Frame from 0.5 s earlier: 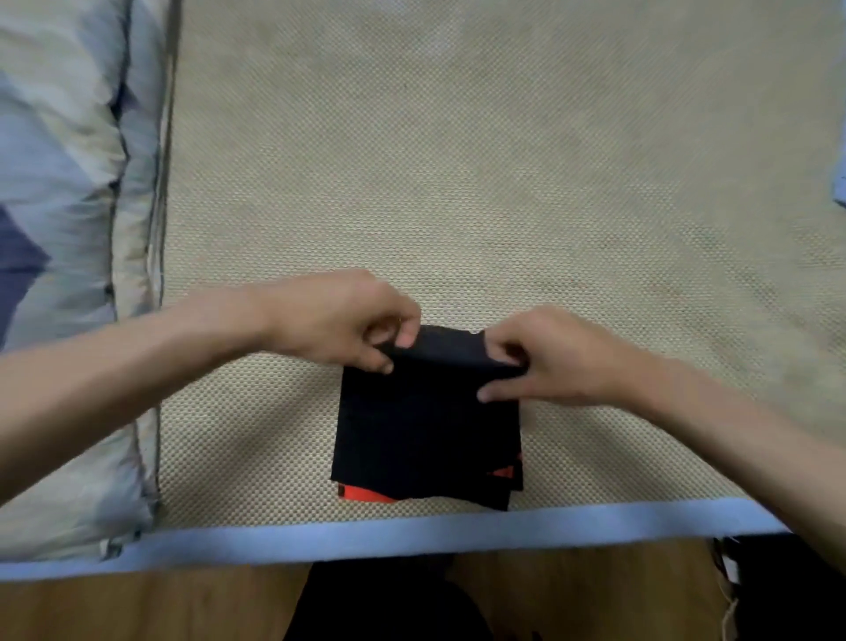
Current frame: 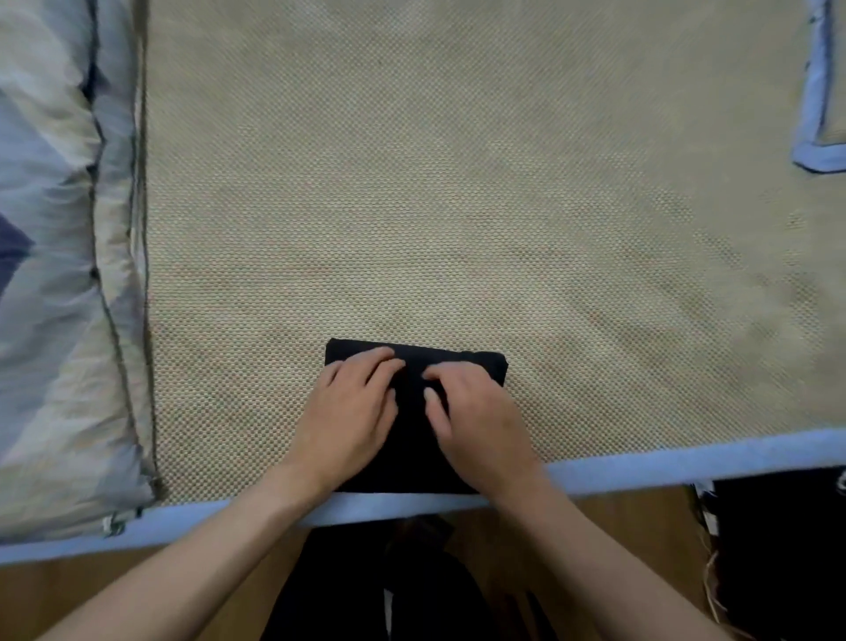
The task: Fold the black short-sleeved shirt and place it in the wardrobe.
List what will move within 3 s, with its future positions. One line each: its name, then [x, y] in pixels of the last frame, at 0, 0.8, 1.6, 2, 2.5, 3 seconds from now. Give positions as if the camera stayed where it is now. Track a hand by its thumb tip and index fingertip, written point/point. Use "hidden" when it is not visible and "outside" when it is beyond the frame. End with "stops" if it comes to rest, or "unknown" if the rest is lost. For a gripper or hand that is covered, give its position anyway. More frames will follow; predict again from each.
black short-sleeved shirt: [414, 419] [705, 522] hidden hidden hidden hidden
left hand: [396, 394]/[401, 362] [628, 480]/[592, 404] unknown
right hand: [424, 392]/[425, 377] [770, 566]/[768, 498] unknown

